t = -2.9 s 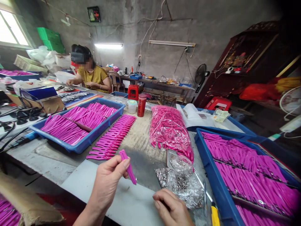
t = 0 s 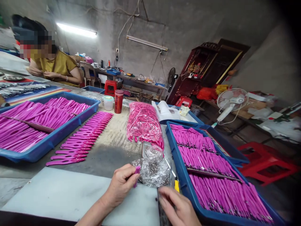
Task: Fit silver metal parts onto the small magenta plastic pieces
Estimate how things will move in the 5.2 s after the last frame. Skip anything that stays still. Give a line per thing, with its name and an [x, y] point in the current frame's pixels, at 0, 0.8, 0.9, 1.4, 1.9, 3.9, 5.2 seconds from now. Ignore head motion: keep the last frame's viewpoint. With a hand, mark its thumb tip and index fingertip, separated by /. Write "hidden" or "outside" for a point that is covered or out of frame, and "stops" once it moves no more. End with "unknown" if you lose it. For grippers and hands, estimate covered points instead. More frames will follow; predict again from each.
long magenta plastic clip body: [136, 174] [136, 172] [136, 172] [135, 171] [135, 190] hidden [141, 174]
short glossy dark pink clip lever: hidden hidden hidden hidden hidden [140, 146] [150, 172]
left hand: [138, 173]/[137, 187] [138, 175]/[137, 184] [138, 174]/[137, 185] [139, 164]/[135, 172] [139, 184]/[132, 192] unknown

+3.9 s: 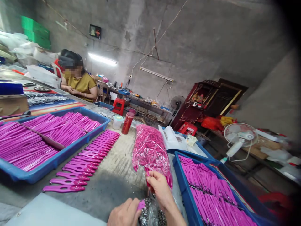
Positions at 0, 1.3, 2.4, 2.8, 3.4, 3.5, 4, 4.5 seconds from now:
long magenta plastic clip body: hidden [149, 225] outside outside outside stops
short glossy dark pink clip lever: [149, 180] [160, 224] outside outside outside stops
right hand: [148, 177]/[148, 181] [167, 220]/[161, 224] [167, 215]/outside [163, 217]/outside outside/[151, 225] outside stops

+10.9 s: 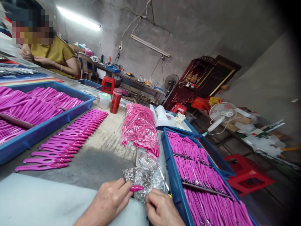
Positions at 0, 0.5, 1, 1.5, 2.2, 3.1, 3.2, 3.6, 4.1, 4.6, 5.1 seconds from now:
long magenta plastic clip body: [131, 190] [131, 190] [131, 190] [133, 194] [133, 197] [134, 198] [134, 198] [133, 196] [134, 197] [133, 194] [133, 194]
short glossy dark pink clip lever: [136, 188] [137, 188] [137, 189] [137, 194] [136, 196] [136, 197] [135, 197] [135, 195] [135, 197] [139, 193] [138, 193]
left hand: [130, 189]/[130, 192] [129, 190]/[129, 194] [130, 190]/[130, 192] [131, 194]/[130, 197] [130, 196]/[130, 200] [129, 197]/[129, 202] [129, 198]/[129, 202] [128, 196]/[129, 201] [131, 196]/[131, 201] [130, 194]/[130, 198] [130, 193]/[129, 198]
right hand: [153, 204]/[146, 210] [148, 212]/[142, 218] [148, 210]/[141, 214] [143, 190]/[141, 200] [142, 192]/[140, 202] [143, 193]/[142, 204] [143, 193]/[142, 203] [142, 192]/[142, 199] [139, 189]/[141, 203] [150, 178]/[147, 184] [149, 181]/[145, 186]

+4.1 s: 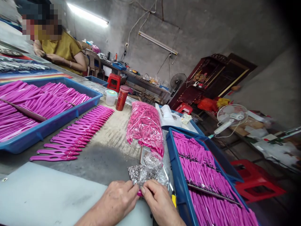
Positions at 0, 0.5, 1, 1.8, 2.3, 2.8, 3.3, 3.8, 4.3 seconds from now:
right hand: [143, 186]/[145, 200] [155, 177]/[151, 182] [153, 179]/[149, 183] [153, 178]/[149, 182] [153, 178]/[148, 182] [152, 176]/[148, 182] [153, 176]/[149, 181] [155, 177]/[152, 185] [155, 212]/[148, 215]

